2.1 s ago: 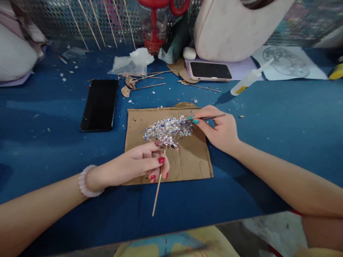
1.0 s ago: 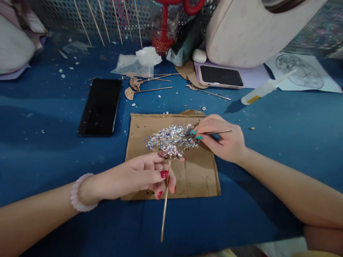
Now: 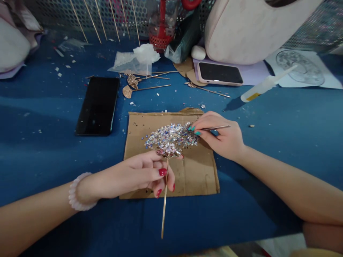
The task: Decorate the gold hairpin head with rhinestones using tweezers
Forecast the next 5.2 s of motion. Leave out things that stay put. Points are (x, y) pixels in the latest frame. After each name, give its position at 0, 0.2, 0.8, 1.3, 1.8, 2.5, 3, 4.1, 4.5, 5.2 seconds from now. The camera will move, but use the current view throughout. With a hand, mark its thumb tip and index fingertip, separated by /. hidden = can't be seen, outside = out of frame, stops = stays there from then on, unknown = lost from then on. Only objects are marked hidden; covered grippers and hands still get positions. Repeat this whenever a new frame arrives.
metal tweezers: (209, 128) (211, 129) (209, 137) (209, 137) (207, 138) (208, 136) (209, 136) (206, 145) (205, 151) (207, 148)
left hand: (169, 170)/(182, 159) (169, 170)/(182, 159) (168, 172)/(183, 157) (169, 172)/(183, 157) (171, 173)/(182, 160) (170, 174)/(182, 159) (170, 173)/(180, 160) (167, 162)/(178, 152) (168, 163)/(177, 155) (170, 169)/(178, 156)
right hand: (196, 129)/(192, 133) (198, 130)/(194, 133) (195, 137)/(193, 141) (196, 138)/(193, 143) (192, 139)/(192, 143) (193, 137)/(192, 140) (194, 137)/(193, 141) (193, 146)/(192, 151) (191, 154)/(191, 155) (194, 149)/(192, 153)

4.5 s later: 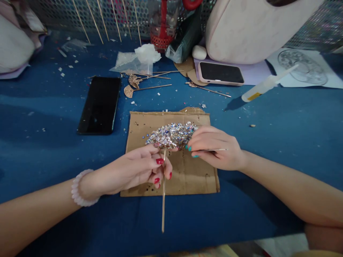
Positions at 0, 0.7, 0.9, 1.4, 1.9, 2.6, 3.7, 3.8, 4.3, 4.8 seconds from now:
gold hairpin with rhinestone head: (164, 173) (165, 174) (165, 174) (165, 174) (166, 174) (165, 174) (166, 175) (165, 178) (162, 183) (162, 183)
metal tweezers: (205, 150) (207, 148) (206, 148) (205, 148) (206, 148) (205, 148) (217, 146) (218, 152) (217, 168) (216, 169)
left hand: (168, 162)/(178, 154) (170, 167)/(178, 155) (170, 167)/(178, 155) (172, 167)/(178, 155) (170, 167)/(176, 157) (173, 167)/(177, 157) (171, 165)/(177, 165) (170, 166)/(177, 169) (173, 170)/(166, 183) (172, 171)/(165, 183)
right hand: (191, 153)/(191, 154) (194, 148)/(192, 153) (194, 149)/(192, 152) (192, 150)/(192, 152) (193, 149)/(192, 153) (192, 150)/(191, 153) (204, 151)/(199, 154) (203, 156)/(199, 161) (197, 171)/(195, 170) (199, 172)/(193, 171)

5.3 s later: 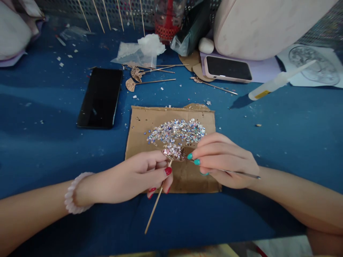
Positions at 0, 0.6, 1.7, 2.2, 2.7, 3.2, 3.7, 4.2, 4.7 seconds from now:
gold hairpin with rhinestone head: (164, 181) (164, 180) (163, 166) (160, 160) (162, 161) (163, 161) (163, 161) (163, 162) (164, 167)
metal tweezers: (221, 168) (222, 169) (216, 141) (207, 142) (205, 140) (205, 139) (204, 140) (203, 141) (227, 143)
left hand: (175, 168)/(170, 179) (173, 169)/(165, 178) (165, 162)/(165, 164) (161, 155)/(161, 159) (163, 159)/(160, 162) (164, 163)/(161, 162) (164, 161)/(161, 165) (164, 160)/(168, 158) (166, 163)/(166, 166)
right hand: (201, 170)/(197, 169) (201, 168)/(197, 169) (201, 141)/(198, 144) (192, 141)/(192, 146) (190, 139)/(189, 144) (190, 137)/(187, 143) (188, 139)/(187, 145) (188, 140)/(187, 145) (208, 145)/(203, 150)

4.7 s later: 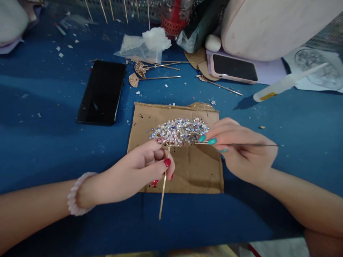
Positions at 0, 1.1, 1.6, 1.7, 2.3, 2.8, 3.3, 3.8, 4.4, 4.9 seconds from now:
gold hairpin with rhinestone head: (167, 166) (169, 173) (169, 173) (169, 173) (169, 171) (159, 158) (151, 161) (153, 158) stops
metal tweezers: (236, 144) (230, 172) (230, 171) (230, 171) (233, 170) (220, 139) (215, 143) (218, 147) (196, 139) (196, 140)
left hand: (169, 162)/(169, 166) (172, 172)/(180, 167) (173, 173)/(183, 164) (172, 173)/(185, 163) (173, 173)/(175, 171) (165, 147)/(157, 157) (163, 146)/(164, 163) (167, 151)/(158, 170) (162, 146)/(148, 174) (162, 146)/(148, 172)
right hand: (215, 146)/(210, 151) (205, 168)/(202, 169) (206, 167)/(204, 169) (206, 167)/(203, 171) (207, 166)/(204, 170) (201, 138)/(198, 143) (197, 140)/(194, 145) (195, 145)/(195, 149) (179, 138)/(179, 144) (181, 137)/(180, 144)

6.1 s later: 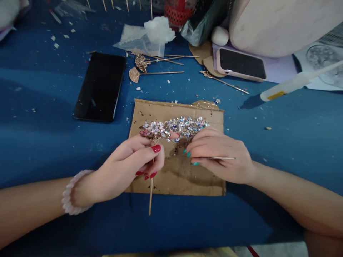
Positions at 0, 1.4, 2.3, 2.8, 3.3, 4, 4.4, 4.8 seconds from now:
gold hairpin with rhinestone head: (153, 159) (156, 160) (158, 175) (158, 176) (158, 176) (173, 184) (169, 182) (165, 179)
metal tweezers: (208, 158) (208, 159) (241, 188) (237, 189) (234, 192) (249, 120) (231, 147) (233, 155)
left hand: (163, 146)/(146, 178) (169, 154)/(147, 179) (171, 163)/(151, 190) (172, 165)/(152, 190) (173, 167)/(154, 193) (185, 177)/(181, 183) (181, 177)/(182, 165) (173, 173)/(178, 168)
right hand: (192, 160)/(189, 160) (190, 162)/(188, 162) (207, 180)/(202, 178) (205, 179)/(200, 177) (202, 187)/(202, 182) (233, 120)/(225, 118) (214, 152)/(210, 150) (208, 154)/(211, 159)

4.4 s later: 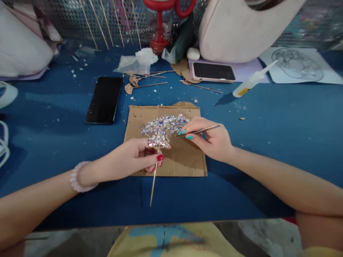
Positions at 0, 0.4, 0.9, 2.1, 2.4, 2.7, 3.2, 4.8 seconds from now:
gold hairpin with rhinestone head: (156, 165) (152, 158) (153, 156) (154, 160) (156, 159) (157, 158) (157, 157) (157, 161)
metal tweezers: (198, 131) (199, 136) (202, 156) (204, 154) (205, 148) (205, 139) (201, 130) (197, 131)
left hand: (164, 158)/(169, 154) (159, 156)/(164, 154) (160, 158)/(156, 162) (161, 159)/(158, 158) (160, 160)/(161, 157) (159, 158)/(162, 141) (159, 157)/(162, 138) unknown
right hand: (186, 136)/(185, 136) (183, 139)/(184, 141) (186, 157)/(185, 157) (186, 156)/(186, 155) (189, 152)/(187, 150) (188, 142)/(187, 141) (188, 133)/(186, 133) (184, 135)/(183, 134)

